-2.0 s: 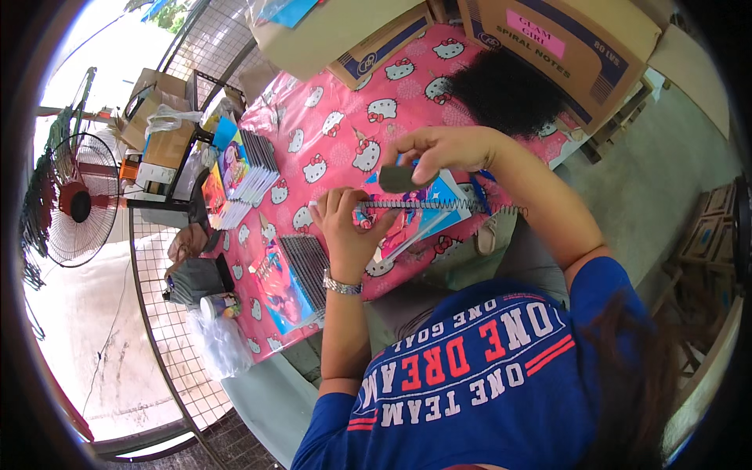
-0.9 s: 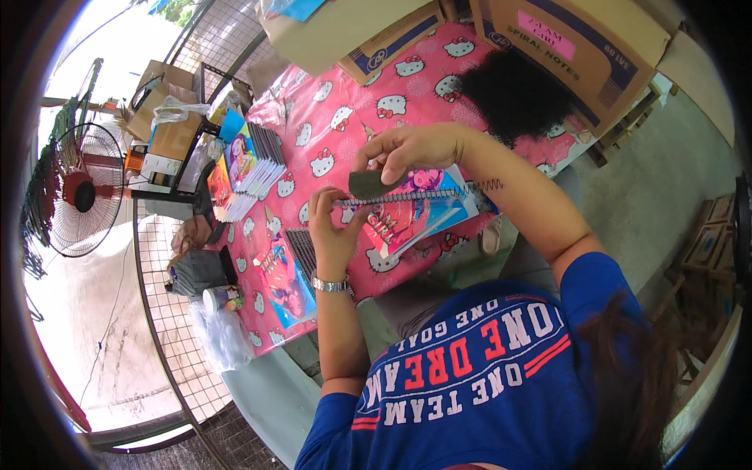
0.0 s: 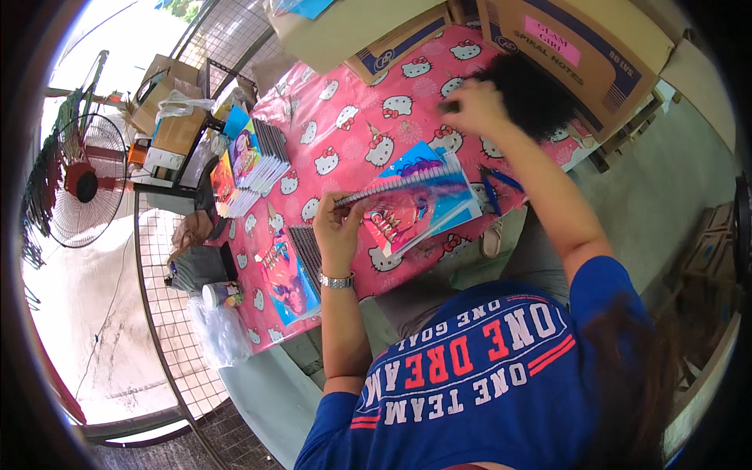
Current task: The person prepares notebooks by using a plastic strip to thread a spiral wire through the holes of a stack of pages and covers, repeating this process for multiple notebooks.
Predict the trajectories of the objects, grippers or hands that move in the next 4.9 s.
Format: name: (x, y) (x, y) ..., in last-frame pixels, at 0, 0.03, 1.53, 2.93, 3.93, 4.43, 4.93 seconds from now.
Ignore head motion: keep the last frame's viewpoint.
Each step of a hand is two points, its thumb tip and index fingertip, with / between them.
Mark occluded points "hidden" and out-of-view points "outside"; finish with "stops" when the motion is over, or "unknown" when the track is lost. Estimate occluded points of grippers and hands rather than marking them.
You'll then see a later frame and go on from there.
dark green rubber pad: (449, 107) (472, 97) (532, 103) stops
blue-handled pliers: (495, 183) (495, 183) (465, 164) (493, 178) stops
Glam Girl notebook: (402, 194) (404, 188) (295, 206) (289, 268) stops
Glam Girl notebook: (411, 209) (411, 209) (411, 209) (411, 209) (420, 187) (419, 181) (443, 166)
black spiral wire: (397, 184) (397, 177) (247, 211) hidden hidden hidden hidden
left hand: (364, 202)/(353, 197) (363, 199)/(353, 193) (272, 262)/(273, 257) (379, 179)/(377, 166) (387, 162)/(383, 157) (395, 166)/(392, 156) (400, 180)/(396, 169)
right hand: (447, 118)/(454, 106) (470, 112)/(473, 96) (460, 186)/(456, 154) (491, 112)/(491, 106) (481, 150)/(473, 142) (483, 152)/(476, 148) (491, 167)/(476, 148)

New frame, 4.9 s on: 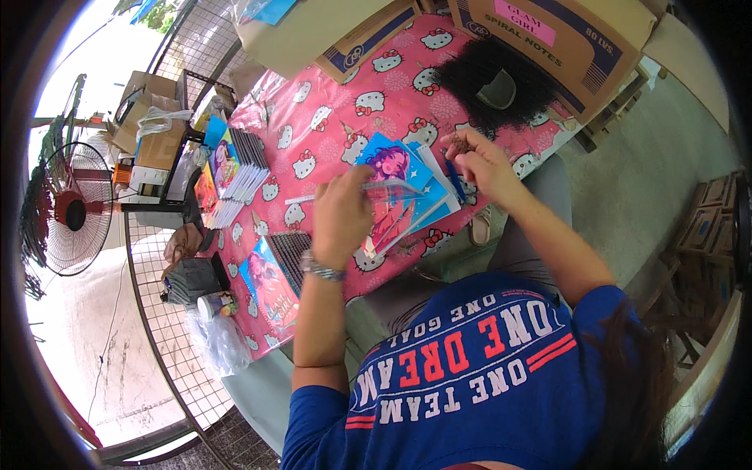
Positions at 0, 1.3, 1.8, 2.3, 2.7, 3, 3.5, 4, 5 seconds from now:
dark green rubber pad: (497, 90) (497, 90) (497, 90) (403, 200) (405, 169) (392, 176) (389, 175) (376, 177) (352, 191)
Glam Girl notebook: (353, 194) (347, 203) (356, 202) (356, 219) (354, 199) (355, 195) (358, 202) (364, 203) (376, 203)
black spiral wire: (458, 146) (439, 189) (454, 192) (446, 207) (440, 196) (438, 192) (437, 196) (414, 193) (400, 188)
left hand: (366, 185)/(361, 175) (393, 197)/(387, 181) (401, 202)/(395, 187) (394, 211)/(372, 204) (398, 204)/(372, 194) (384, 202)/(367, 186) (387, 205)/(366, 189) (375, 204)/(352, 191) (353, 210)/(334, 200)
right hand: (459, 161)/(443, 143) (413, 195)/(400, 175) (450, 114)/(454, 95) (422, 197)/(398, 188) (425, 158)/(386, 172) (407, 178)/(386, 171) (397, 179)/(371, 173) (383, 182)/(364, 175) (365, 188)/(351, 185)

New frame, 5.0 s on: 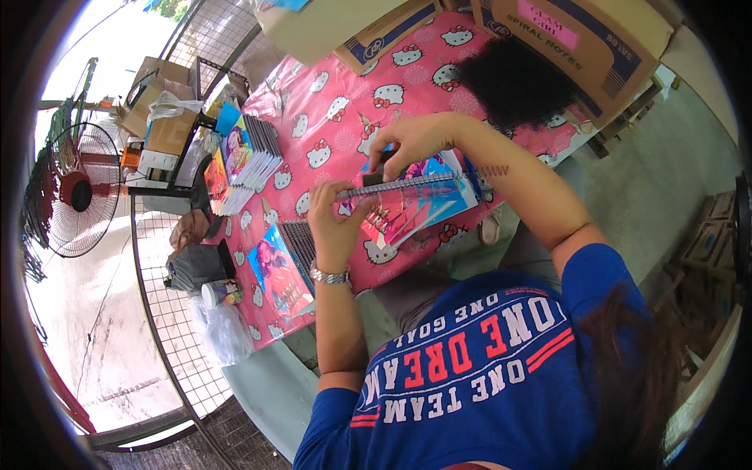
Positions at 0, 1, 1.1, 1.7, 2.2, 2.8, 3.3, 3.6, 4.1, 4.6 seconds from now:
dark green rubber pad: (374, 179) (362, 183) (368, 181) (521, 88) stops
blue-handled pliers: (472, 177) (472, 177) (472, 177) (473, 166) (380, 218) (424, 195) (475, 162) (480, 166) stops
Glam Girl notebook: (394, 194) (399, 207) (398, 203) (394, 152) (393, 152) (320, 191) (279, 263) (277, 272) stops
Glam Girl notebook: (403, 211) (403, 211) (403, 211) (403, 211) (403, 211) (403, 211) (403, 211) (403, 211) (403, 211) (394, 179)
black spiral wire: (421, 180) (411, 193) (405, 191) (378, 137) (381, 141) (323, 179) hidden hidden hidden hidden
left hand: (370, 200)/(352, 188) (363, 205)/(350, 194) (364, 203)/(351, 192) (347, 190)/(341, 180) (350, 196)/(350, 186) (285, 214)/(275, 205) (268, 238)/(255, 223) (281, 280)/(262, 268) (271, 278)/(252, 273) (382, 159)/(376, 149)
right hand: (386, 177)/(370, 174) (373, 180)/(363, 179) (378, 178)/(373, 174) (475, 184)/(478, 153) (405, 239)/(384, 196) (439, 223)/(417, 179) (474, 158)/(481, 151) (473, 115)/(480, 105) (486, 101)/(486, 98) (483, 102)/(482, 95)

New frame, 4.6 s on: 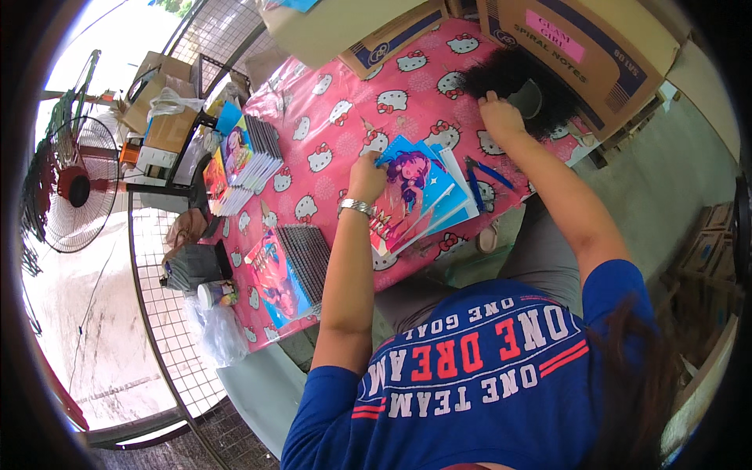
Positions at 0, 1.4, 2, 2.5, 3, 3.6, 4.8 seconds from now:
Glam Girl notebook: (399, 188) (381, 192) (381, 193) (381, 194) (383, 195) (384, 194) (387, 199)
black spiral wire: hidden (470, 177) (468, 179) (459, 190) (467, 189) (461, 182) (460, 195)
left hand: (385, 165)/(379, 155) (414, 194)/(409, 185) (419, 195)/(413, 185) (420, 197)/(415, 186) (434, 190)/(434, 172) (435, 190)/(429, 178) (437, 203)/(432, 187)
right hand: (488, 112)/(487, 104) (456, 178)/(440, 168) (453, 184)/(434, 177) (459, 195)/(440, 185) (458, 189)/(452, 172) (447, 187)/(441, 177) (452, 193)/(446, 182)

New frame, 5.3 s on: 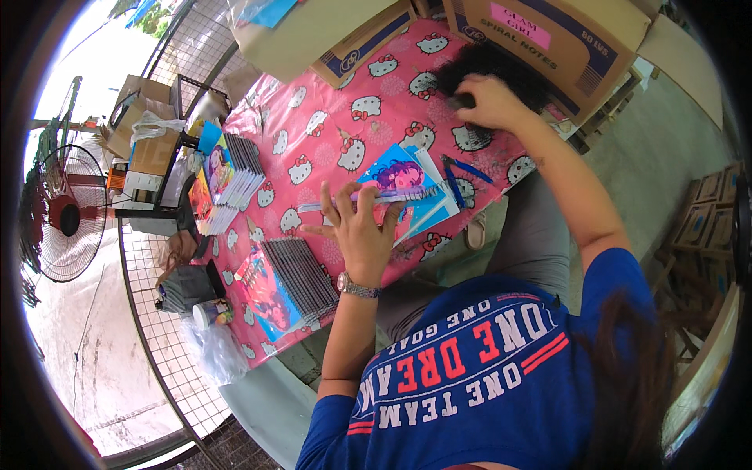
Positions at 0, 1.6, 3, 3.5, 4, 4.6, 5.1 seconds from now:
dark green rubber pad: (463, 101) (396, 164) (377, 183) (370, 181) (412, 115) (499, 93) (499, 93)
blue-handled pliers: (459, 174) (459, 174) (459, 174) (459, 174) (459, 174) (459, 176) (364, 236)
Glam Girl notebook: (364, 203) (375, 202) (400, 207) (406, 209) (401, 199) (376, 165) (381, 161)
black spiral wire: (444, 188) (436, 198) (429, 197) (425, 200) (397, 183) (361, 147) (366, 151)
left hand: (400, 201)/(379, 192) (383, 204)/(363, 189) (365, 204)/(351, 193) (369, 206)/(357, 194) (357, 202)/(346, 194) (331, 204)/(328, 197) (337, 213)/(332, 202)
right hand: (462, 116)/(460, 99) (398, 186)/(387, 179) (378, 176)/(364, 180) (375, 183)/(360, 184) (415, 131)/(420, 122) (462, 190)/(464, 156) (390, 256)/(368, 210)

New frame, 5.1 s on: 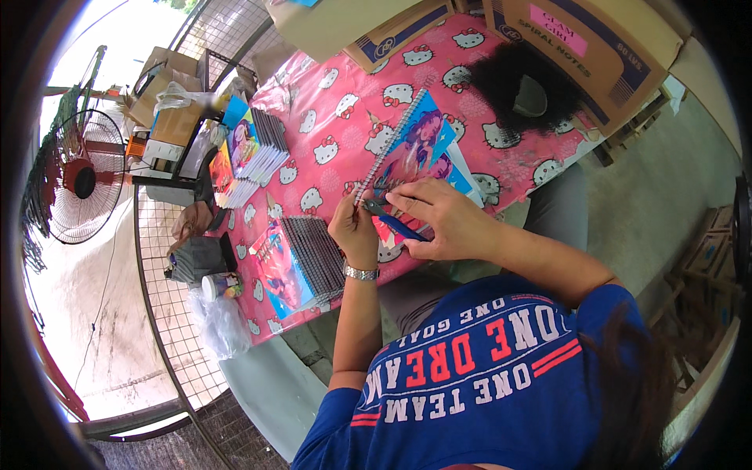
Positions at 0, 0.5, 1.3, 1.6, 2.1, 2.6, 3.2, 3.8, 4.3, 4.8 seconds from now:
dark green rubber pad: (530, 98) (530, 98) (530, 98) (530, 98) (530, 98) (530, 98) (530, 98) (530, 98) (530, 98) (484, 109)
blue-handled pliers: (392, 217) (398, 218) (484, 171) stops
Glam Girl notebook: (409, 149) (414, 150) (276, 275) (279, 269) stops
Glam Girl notebook: (437, 176) (437, 176) (437, 176) (437, 176) (437, 176) (423, 179) (459, 145) (438, 145) (418, 161) (417, 168)
black spiral wire: (395, 139) (400, 139) (295, 261) (299, 259) hidden hidden hidden hidden hidden hidden
black spiral wire: hidden hidden hidden hidden hidden (489, 124) (482, 150) (475, 163) (474, 171) (483, 186)
left hand: (361, 197)/(357, 186) (364, 202)/(362, 186) (265, 313)/(259, 309) (274, 308)/(268, 304) (364, 177)/(363, 163) (396, 158)/(393, 151) (379, 181)/(382, 172) (418, 174)/(403, 167) (440, 177)/(440, 162) (424, 186)/(407, 172)
right hand: (411, 243)/(394, 196) (409, 242)/(395, 204) (483, 135)/(491, 132) (495, 107)/(497, 102) (481, 91)/(480, 79) (481, 125)/(477, 119) (478, 159)/(465, 143) (469, 166)/(448, 158) (462, 169)/(451, 145) (496, 124)/(488, 102)

